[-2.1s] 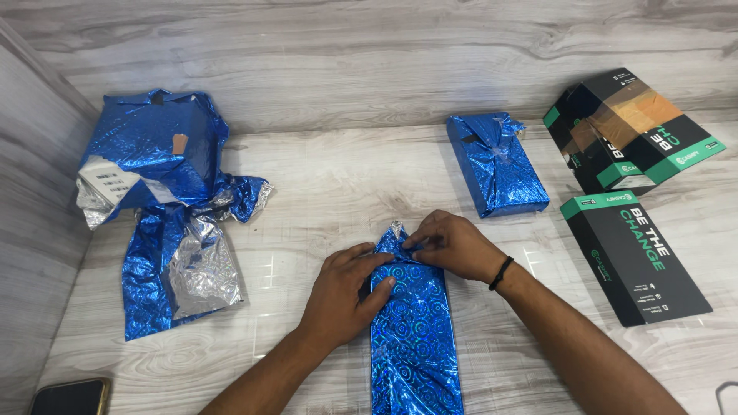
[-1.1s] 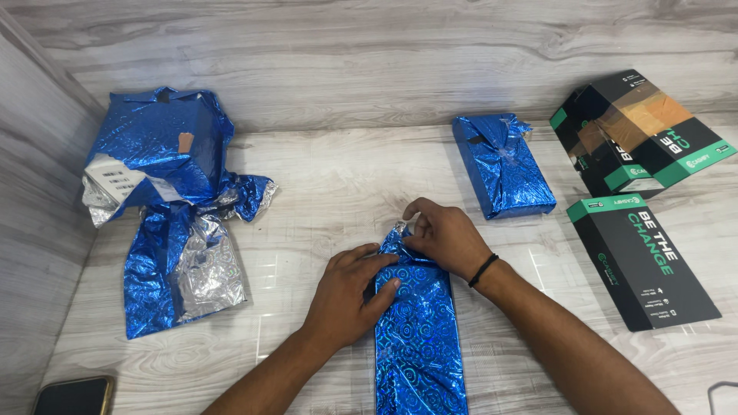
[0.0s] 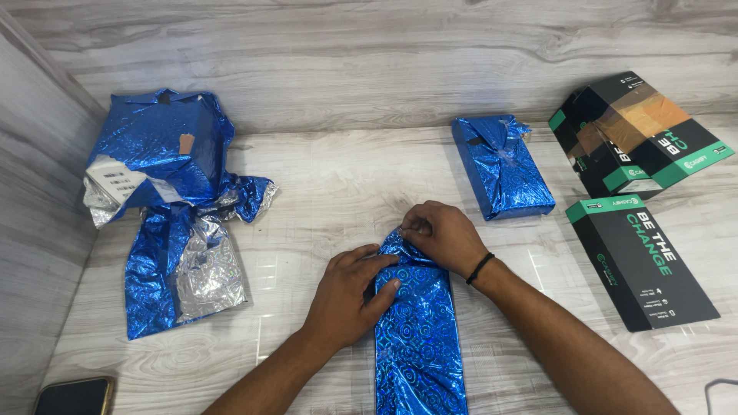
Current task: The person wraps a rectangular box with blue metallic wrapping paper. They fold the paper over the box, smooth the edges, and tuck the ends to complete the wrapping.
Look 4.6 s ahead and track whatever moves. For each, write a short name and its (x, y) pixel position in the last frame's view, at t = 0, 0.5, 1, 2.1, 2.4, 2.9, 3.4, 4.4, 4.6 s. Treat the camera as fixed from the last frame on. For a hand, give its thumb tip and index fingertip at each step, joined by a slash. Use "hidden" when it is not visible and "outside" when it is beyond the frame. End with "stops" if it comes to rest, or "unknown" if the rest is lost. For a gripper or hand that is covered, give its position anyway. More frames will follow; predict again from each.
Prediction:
left hand: (397, 285)/(394, 259) (398, 285)/(395, 259) (397, 284)/(393, 259) (387, 271)/(363, 226) (389, 272)/(366, 225) (390, 271)/(373, 230) (390, 272)/(373, 229) (385, 278)/(389, 267) (384, 277)/(389, 267)
right hand: (404, 235)/(409, 227) (405, 224)/(408, 206) (394, 238)/(393, 209) (398, 255)/(392, 240) (395, 255)/(386, 241) (392, 251)/(389, 233) (413, 264)/(398, 238) (413, 264)/(408, 253) (433, 254)/(420, 237)

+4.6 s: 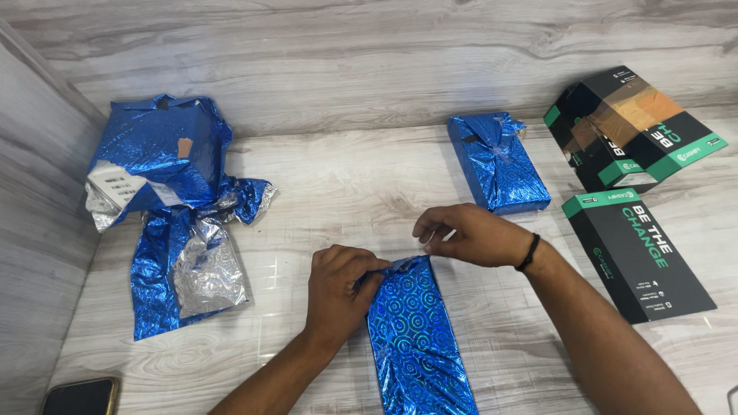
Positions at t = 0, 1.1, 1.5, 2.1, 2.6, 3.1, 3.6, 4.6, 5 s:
left hand: (382, 276)/(387, 266) (379, 262)/(364, 250) (380, 262)/(355, 241) (382, 262)/(357, 244) (379, 262)/(350, 249) (391, 274)/(353, 236) (394, 283)/(361, 232) (409, 328)/(416, 286) (406, 327)/(415, 283)
right hand: (430, 252)/(417, 236) (424, 249)/(415, 241) (414, 246)/(415, 235) (408, 242)/(411, 231) (406, 240)/(402, 235) (408, 230)/(395, 207) (415, 239)/(412, 223) (413, 248)/(426, 236) (434, 236)/(434, 223)

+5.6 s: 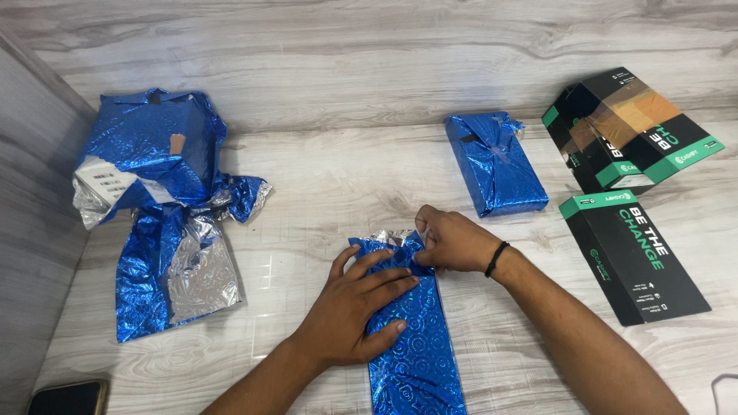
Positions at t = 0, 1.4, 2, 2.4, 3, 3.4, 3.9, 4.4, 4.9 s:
left hand: (403, 327)/(414, 284) (402, 329)/(415, 285) (403, 329)/(416, 286) (376, 276)/(344, 251) (389, 287)/(365, 255) (377, 269)/(356, 262) (377, 268)/(369, 262) (377, 273)/(353, 276) (402, 285)/(385, 267)
right hand: (421, 259)/(424, 234) (418, 261)/(412, 242) (414, 274)/(401, 260) (412, 276)/(401, 258) (411, 276)/(396, 265) (409, 278)/(396, 267) (409, 276)/(397, 267) (412, 273)/(405, 260) (410, 270)/(410, 251)

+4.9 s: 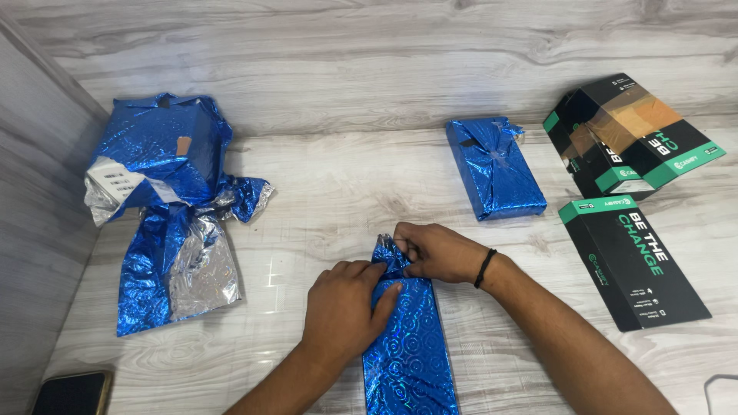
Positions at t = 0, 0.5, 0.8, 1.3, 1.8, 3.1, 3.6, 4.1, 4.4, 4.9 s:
left hand: (400, 287)/(384, 268) (406, 298)/(384, 274) (406, 300)/(380, 272) (392, 310)/(371, 290) (392, 309)/(372, 287) (393, 308)/(375, 286) (395, 306)/(367, 258) (395, 308)/(372, 279) (393, 308)/(375, 280) (393, 309)/(375, 285)
right hand: (410, 273)/(409, 253) (410, 280)/(387, 268) (410, 277)/(385, 266) (411, 280)/(387, 269) (395, 281)/(389, 270) (397, 272)/(390, 266) (398, 268)/(390, 264) (393, 275)/(392, 265) (391, 284)/(386, 271) (395, 303)/(388, 295)

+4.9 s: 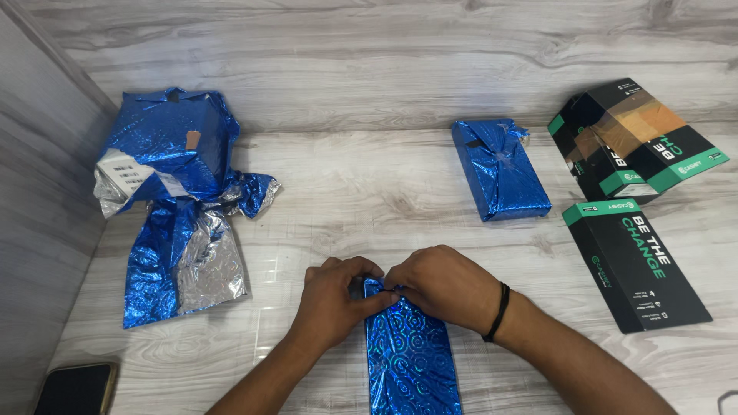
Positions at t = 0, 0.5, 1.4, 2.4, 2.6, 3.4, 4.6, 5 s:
left hand: (397, 304)/(379, 280) (394, 310)/(380, 266) (391, 322)/(383, 307) (394, 327)/(387, 314) (394, 327)/(387, 313) (384, 297)/(381, 286) (390, 315)/(387, 282) (389, 309)/(389, 277)
right hand: (399, 297)/(392, 290) (419, 317)/(377, 270) (419, 327)/(397, 311) (411, 296)/(410, 281) (411, 301)/(402, 290) (403, 319)/(409, 293) (412, 321)/(407, 292) (413, 336)/(404, 295)

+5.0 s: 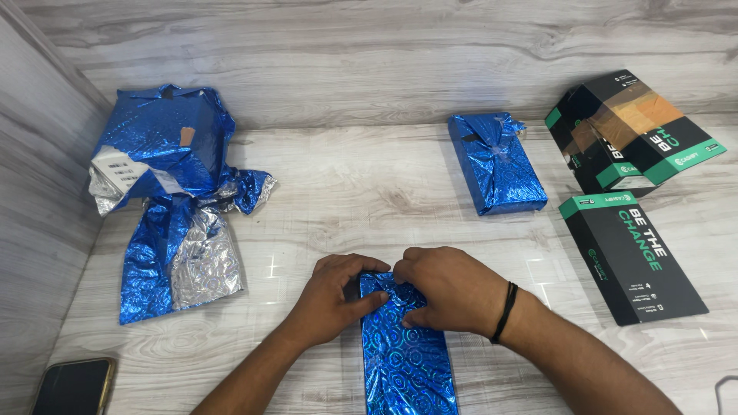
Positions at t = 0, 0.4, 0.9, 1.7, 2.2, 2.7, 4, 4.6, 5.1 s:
long box in blue circle-patterned metallic wrapping paper: (406, 341) (403, 339) (403, 335) (393, 290) (392, 293) (395, 292) (393, 287) stops
left hand: (386, 301)/(385, 269) (412, 359)/(391, 311) (435, 414)/(457, 409) (425, 393)/(443, 381) (379, 281)/(377, 250) (374, 262)/(384, 241) (377, 251)/(374, 249) stops
right hand: (410, 327)/(400, 287) (407, 320)/(393, 285) (406, 320)/(407, 293) (402, 297)/(387, 246) (406, 300)/(387, 248) (405, 300)/(389, 251) (420, 107)/(422, 100) (426, 24)/outside (430, 27)/outside

